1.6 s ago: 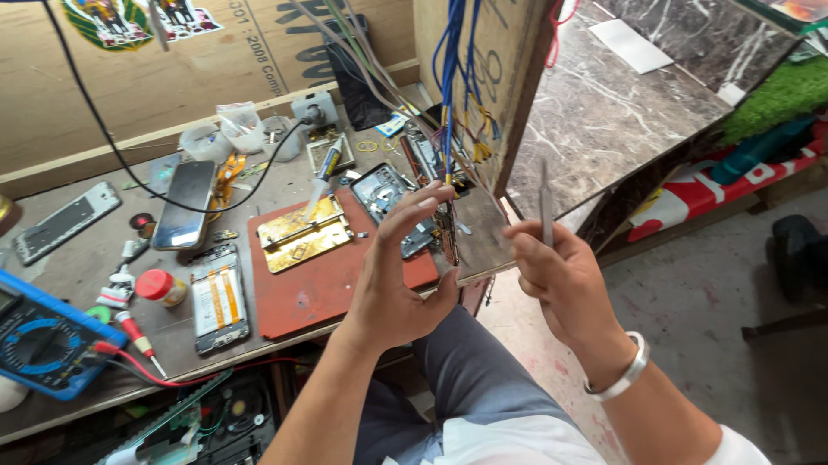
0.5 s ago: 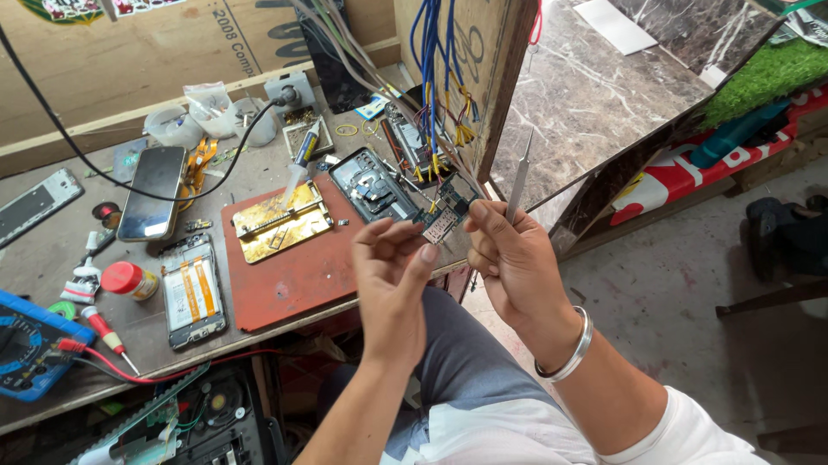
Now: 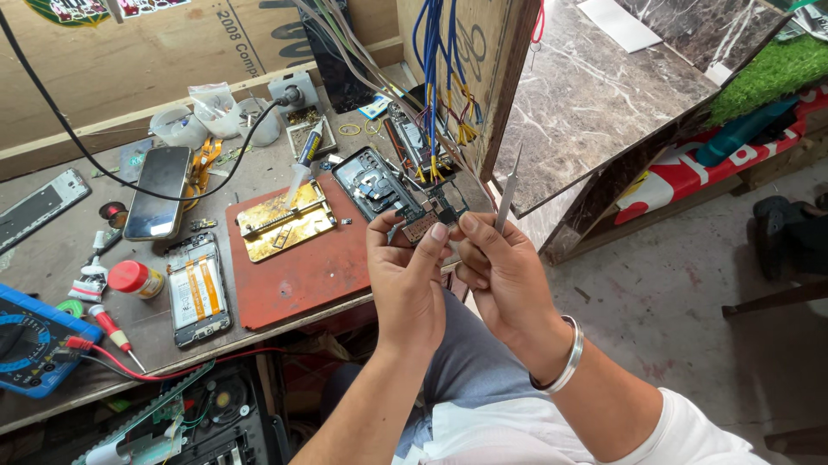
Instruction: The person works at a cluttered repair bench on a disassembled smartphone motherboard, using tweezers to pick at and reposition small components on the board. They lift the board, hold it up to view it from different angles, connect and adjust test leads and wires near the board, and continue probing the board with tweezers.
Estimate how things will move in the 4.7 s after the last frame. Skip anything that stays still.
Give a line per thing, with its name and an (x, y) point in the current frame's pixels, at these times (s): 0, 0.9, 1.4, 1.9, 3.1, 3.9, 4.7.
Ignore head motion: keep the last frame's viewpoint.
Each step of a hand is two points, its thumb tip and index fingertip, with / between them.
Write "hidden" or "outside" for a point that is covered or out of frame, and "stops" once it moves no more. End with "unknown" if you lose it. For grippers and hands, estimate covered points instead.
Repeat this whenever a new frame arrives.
smartphone motherboard: (435, 216) (431, 216) (433, 212) (435, 214) (420, 235) (401, 217) (412, 207)
metal tweezers: (507, 196) (498, 194) (499, 188) (512, 193) (428, 279) (481, 231) (537, 258)
blue power lead with yellow ends: (431, 114) (431, 114) (431, 114) (431, 114) (430, 124) (417, 123) (418, 123)
left hand: (436, 230)/(403, 211) (435, 231)/(394, 211) (387, 240)/(387, 226) (411, 253)/(408, 243) (400, 235)/(406, 226) (375, 216)/(376, 219) (389, 219)/(386, 222)
right hand: (475, 219)/(465, 227) (466, 227)/(467, 223) (468, 217)/(467, 226) (463, 220)/(470, 215) (433, 252)/(415, 224) (467, 264)/(444, 231) (520, 288)/(511, 230)

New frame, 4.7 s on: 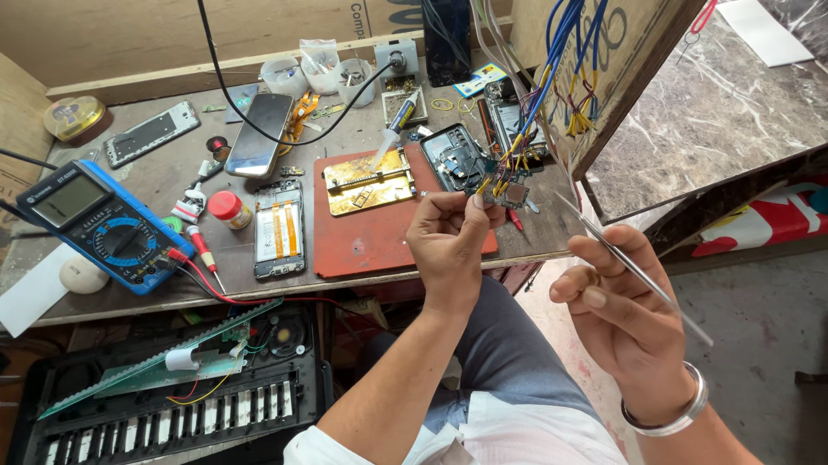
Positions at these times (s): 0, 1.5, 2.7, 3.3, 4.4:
metal tweezers: (634, 269) (584, 239) (536, 211) stops
blue power lead with yellow ends: (534, 106) (535, 118) (548, 51) (547, 51) (542, 57)
left hand: (477, 199)/(472, 202) (482, 218)/(475, 219) (475, 196)/(467, 199) stops
right hand: (607, 295)/(611, 233) (521, 233)/(530, 211) (519, 214)/(518, 194) (519, 216)/(517, 196) (515, 219)/(514, 195)

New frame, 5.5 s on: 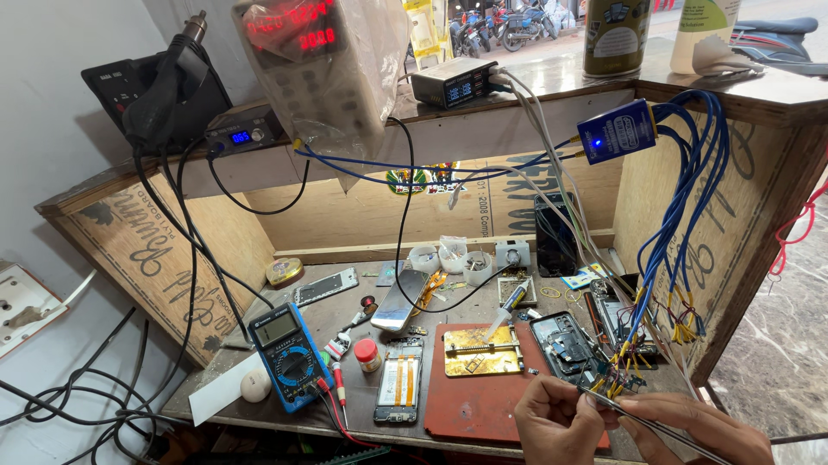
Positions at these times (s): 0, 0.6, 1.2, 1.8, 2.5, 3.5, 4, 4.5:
metal tweezers: (655, 428) (653, 425) (654, 425) (653, 428) (654, 428) (655, 431) (678, 444) (694, 458)
blue power lead with yellow ends: (649, 278) (646, 277) (647, 276) (647, 278) (647, 279) (649, 277) (648, 287) (648, 303)
left hand: (587, 393)/(578, 396) (585, 393)/(579, 396) (586, 394)/(577, 396) (585, 395)/(576, 396) (584, 395)/(575, 397) (583, 394)/(575, 399) (583, 396)/(575, 398) (585, 410)/(579, 415)
right hand: (639, 429)/(634, 400) (636, 430)/(631, 400) (634, 433)/(629, 401) (635, 434)/(628, 402) (633, 435)/(627, 402) (630, 455)/(621, 419) (629, 441)/(626, 417) (636, 442)/(636, 417)

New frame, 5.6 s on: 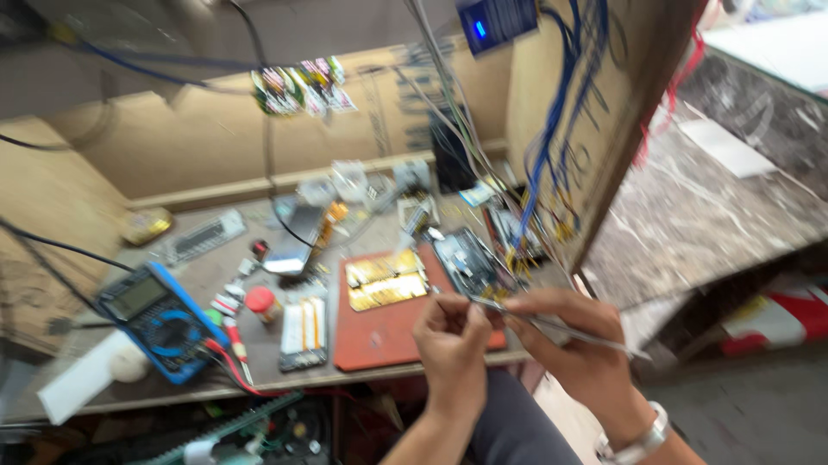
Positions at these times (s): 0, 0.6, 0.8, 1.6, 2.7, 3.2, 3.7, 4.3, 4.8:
smartphone motherboard: (498, 294) (499, 294) (501, 294) (499, 293) (493, 297) (499, 298) (501, 293) (505, 292) (515, 296)
metal tweezers: (565, 331) (566, 326) (567, 328) (565, 328) (619, 334) (587, 318) (598, 321) (597, 323) (595, 329)
left hand: (481, 305)/(476, 310) (479, 302)/(474, 306) (480, 304)/(476, 308) (479, 301)/(474, 305) (465, 301)/(464, 305) (472, 303)/(469, 309) (466, 305)/(471, 302) (476, 301)/(476, 304) (498, 315)/(491, 312)
right hand: (518, 326)/(518, 305) (518, 323)/(520, 304) (519, 325)/(522, 305) (520, 322)/(522, 304) (579, 299)/(562, 277) (530, 305)/(541, 281) (529, 303)/(545, 288) (534, 302)/(548, 286) (522, 310)/(543, 290)

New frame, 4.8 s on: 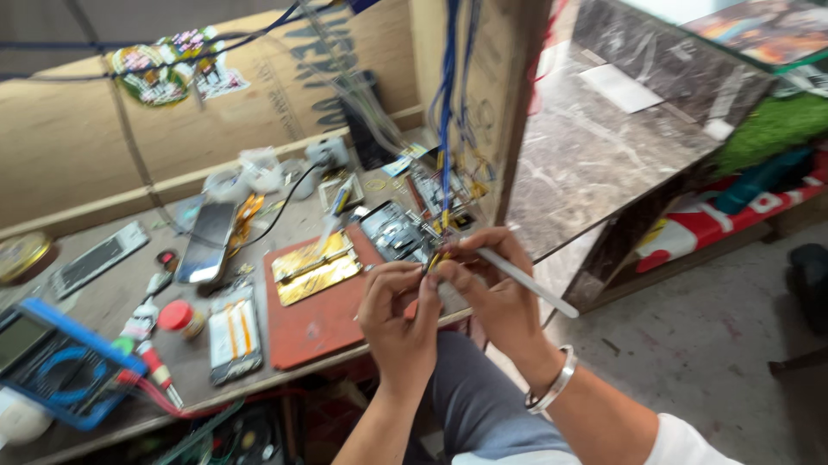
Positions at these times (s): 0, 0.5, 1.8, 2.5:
smartphone motherboard: (440, 258) (419, 260) (298, 305) (298, 307)
metal tweezers: (517, 276) (502, 256) (449, 298) (406, 308)
blue power lead with yellow ends: (446, 155) (447, 153) (441, 175) (441, 175)
left hand: (426, 280)/(419, 279) (428, 275)/(407, 266) (313, 291)/(278, 279) (318, 294)/(285, 282)
right hand: (448, 271)/(465, 248) (442, 254)/(458, 241) (418, 303)/(410, 293) (376, 316)/(375, 309)

